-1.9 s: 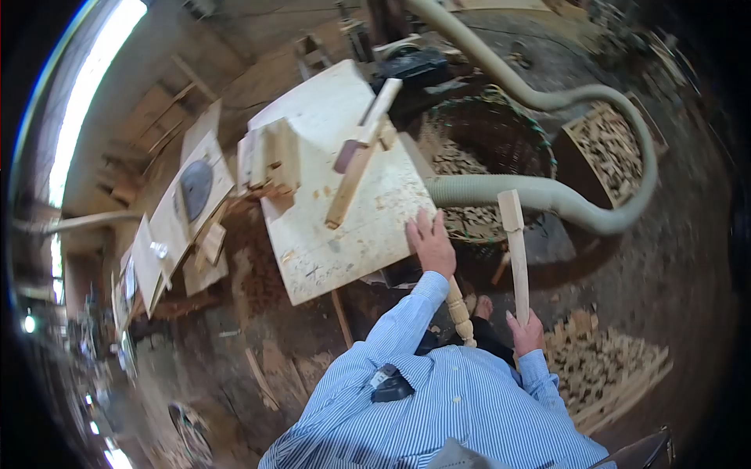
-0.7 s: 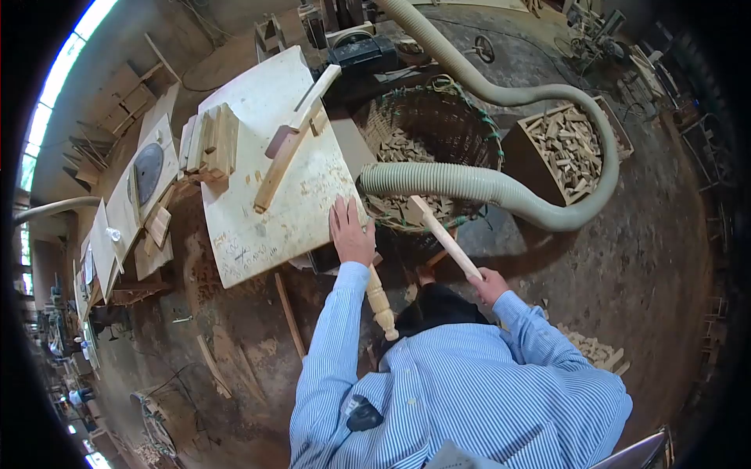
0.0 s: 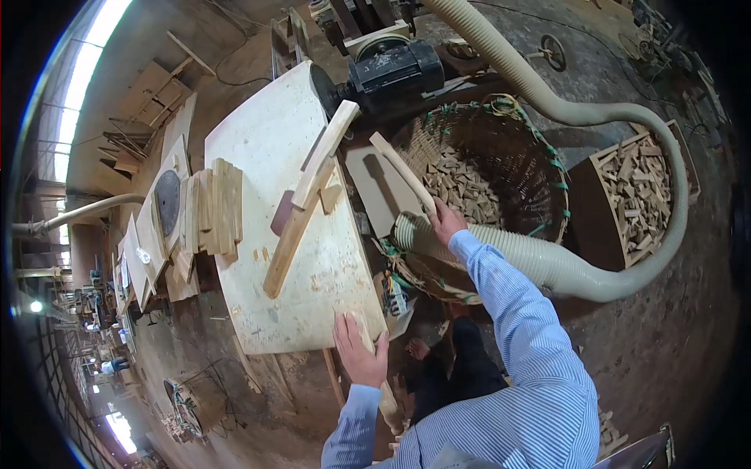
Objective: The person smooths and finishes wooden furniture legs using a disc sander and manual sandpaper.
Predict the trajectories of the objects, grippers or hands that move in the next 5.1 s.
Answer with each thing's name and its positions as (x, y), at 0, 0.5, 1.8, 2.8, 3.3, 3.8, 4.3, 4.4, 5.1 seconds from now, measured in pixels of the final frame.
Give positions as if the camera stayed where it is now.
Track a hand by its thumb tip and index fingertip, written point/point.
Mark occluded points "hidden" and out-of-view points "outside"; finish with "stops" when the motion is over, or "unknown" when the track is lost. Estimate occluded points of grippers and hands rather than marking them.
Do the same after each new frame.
pale wooden stick with square end: (406, 175) (384, 144) (379, 140) (373, 132) (398, 148) (373, 118) (386, 133) (387, 147) (375, 116)
turned wooden furniture leg: (384, 393) (379, 374) (361, 333) (361, 323) (358, 340) hidden hidden hidden hidden
right hand: (430, 213)/(434, 198) (397, 169)/(400, 156) (400, 172)/(401, 157) (382, 146)/(384, 137) (429, 182)/(427, 168) (371, 126)/(373, 121) (417, 167)/(412, 149) (423, 179)/(418, 160) (379, 125)/(379, 117)

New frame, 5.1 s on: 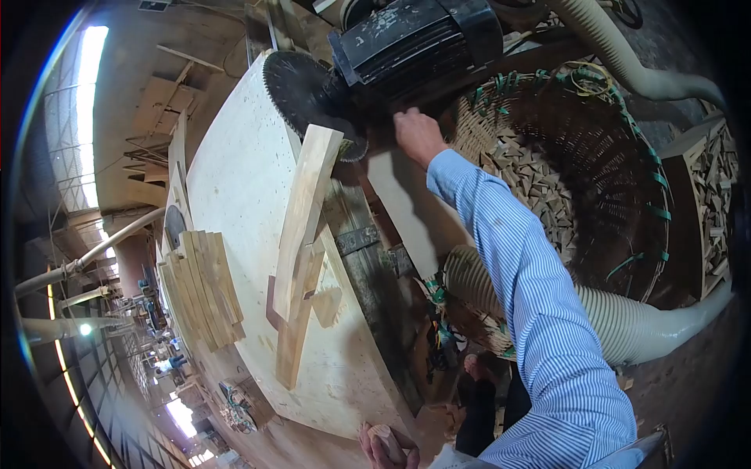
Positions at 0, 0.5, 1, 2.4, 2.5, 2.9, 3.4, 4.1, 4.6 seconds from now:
pale wooden stick with square end: (398, 108) (427, 149) hidden (425, 120) (427, 110) (414, 136) (437, 111) (457, 152) (415, 101)
right hand: (406, 122)/(403, 109) (490, 202)/(479, 173) (406, 117)/(404, 111) (467, 159)/(456, 132) (443, 134)/(438, 115) (434, 168)/(429, 146) (446, 135)/(445, 119) (496, 196)/(492, 177) (427, 123)/(426, 111)

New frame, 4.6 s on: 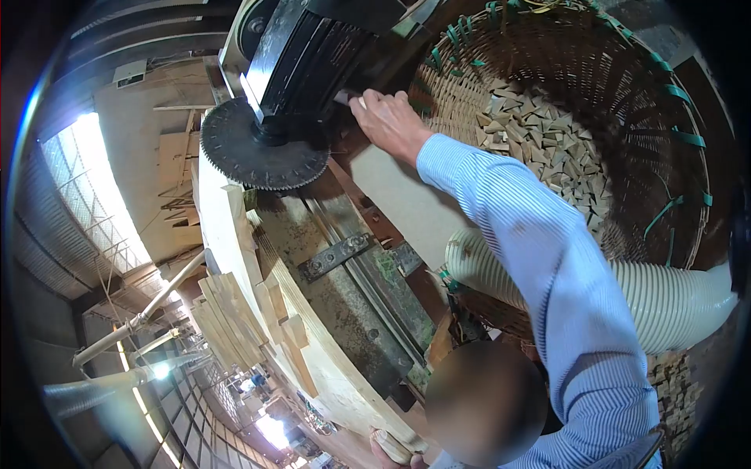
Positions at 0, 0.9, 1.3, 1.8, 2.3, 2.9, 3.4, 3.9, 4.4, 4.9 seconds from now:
pale wooden stick with square end: (347, 98) (362, 114) (354, 125) (369, 122) (363, 97) (364, 103) (377, 111) (379, 129) (385, 139) (409, 142)
right hand: (368, 116)/(364, 103) (404, 135)/(389, 117) (382, 153)/(375, 136) (427, 150)/(410, 125) (401, 102)/(388, 92) (411, 106)/(393, 95) (440, 121)/(429, 103) (422, 133)/(419, 134) (428, 146)/(422, 151) (472, 156)/(464, 153)

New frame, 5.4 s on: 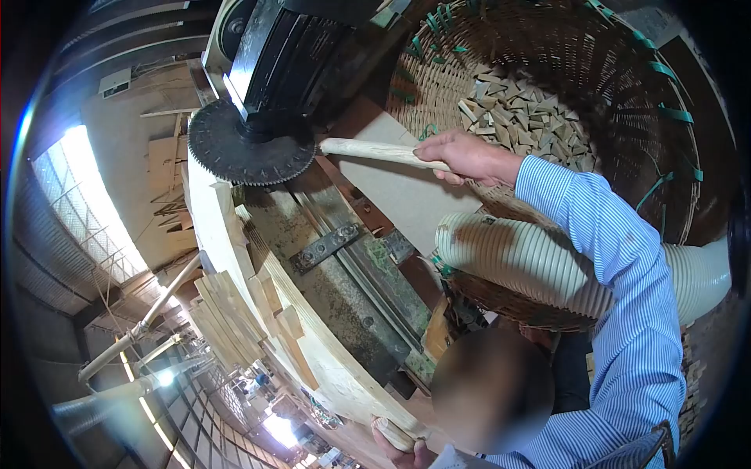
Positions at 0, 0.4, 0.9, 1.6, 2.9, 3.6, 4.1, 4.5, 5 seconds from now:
pale wooden stick with square end: (380, 151) (387, 130) (378, 149) (371, 120) (360, 124) (359, 142) (376, 153) (400, 147) (355, 111)
right hand: (422, 152)/(414, 158) (433, 145)/(433, 149) (416, 156)/(412, 164) (402, 131)/(401, 127) (396, 145)/(384, 126) (408, 175)/(387, 152) (440, 187)/(420, 162) (481, 184)/(463, 157) (391, 138)/(374, 113)

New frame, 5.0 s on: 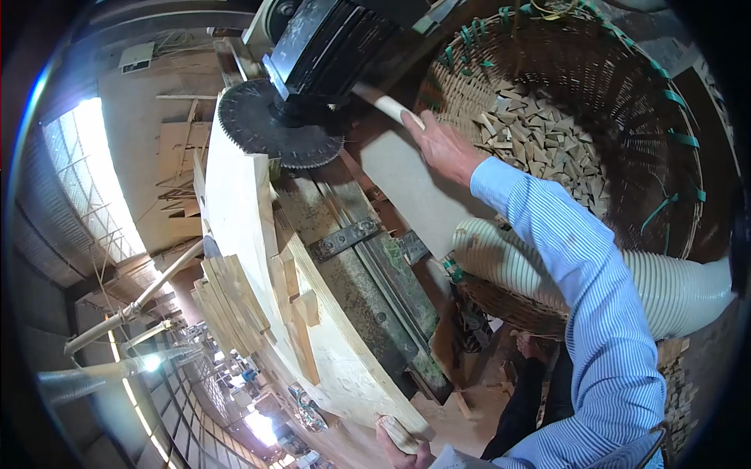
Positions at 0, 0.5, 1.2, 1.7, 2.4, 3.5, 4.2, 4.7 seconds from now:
pale wooden stick with square end: (391, 108) (387, 131) (382, 99) (392, 142) (455, 196) (358, 468) (404, 446) (374, 403)
turned wooden furniture leg: (399, 435) (402, 435) (401, 434) (407, 443) (408, 441) outside (443, 439) (460, 434)
left hand: (411, 434)/(376, 422) (401, 429)/(358, 414) (424, 423)/(371, 410) (431, 447)/(389, 432) (430, 442)/(380, 425) outside (404, 446)/(414, 444) (381, 410)/(389, 412)
right hand: (422, 138)/(409, 113) (441, 168)/(423, 143) (396, 120)/(377, 100) (424, 174)/(415, 151) (514, 266)/(513, 228) outside outside/(434, 456) (442, 455)/(457, 443)

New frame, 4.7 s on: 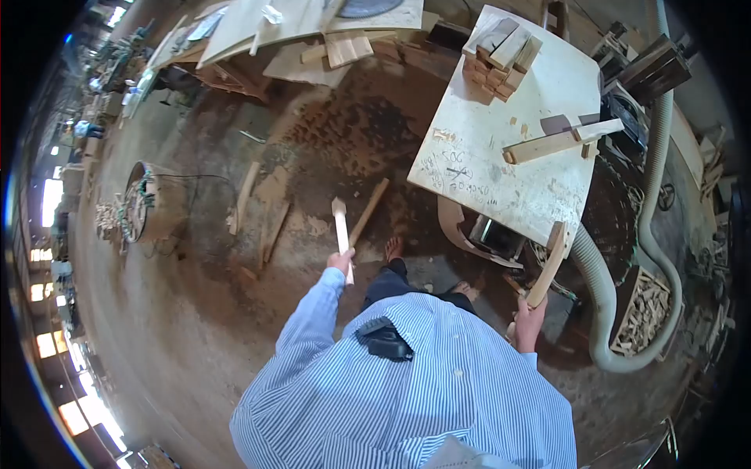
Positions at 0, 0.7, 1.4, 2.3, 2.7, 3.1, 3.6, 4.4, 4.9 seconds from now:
pale wooden stick with square end: (343, 238) (315, 191) (307, 46) (308, 18) (308, 18) (308, 18) hidden hidden hidden
turned wooden furniture leg: (543, 281) (544, 279) (547, 293) (546, 305) (541, 285) (536, 280) (528, 280) stops
left hand: (354, 249)/(352, 259) (325, 213)/(318, 217) (313, 60)/(305, 62) (355, 53)/(349, 43) (428, 69)/(430, 53) (527, 243)/(550, 221) (518, 242)/(549, 222) (518, 248)/(544, 217) unknown
right hand: (521, 298)/(539, 289) (521, 296)/(536, 289) (521, 311)/(537, 311) (520, 323)/(536, 320) (521, 303)/(537, 305) (528, 301)/(533, 297) (529, 278)/(524, 276) (509, 247)/(510, 248) (514, 249)/(513, 248)

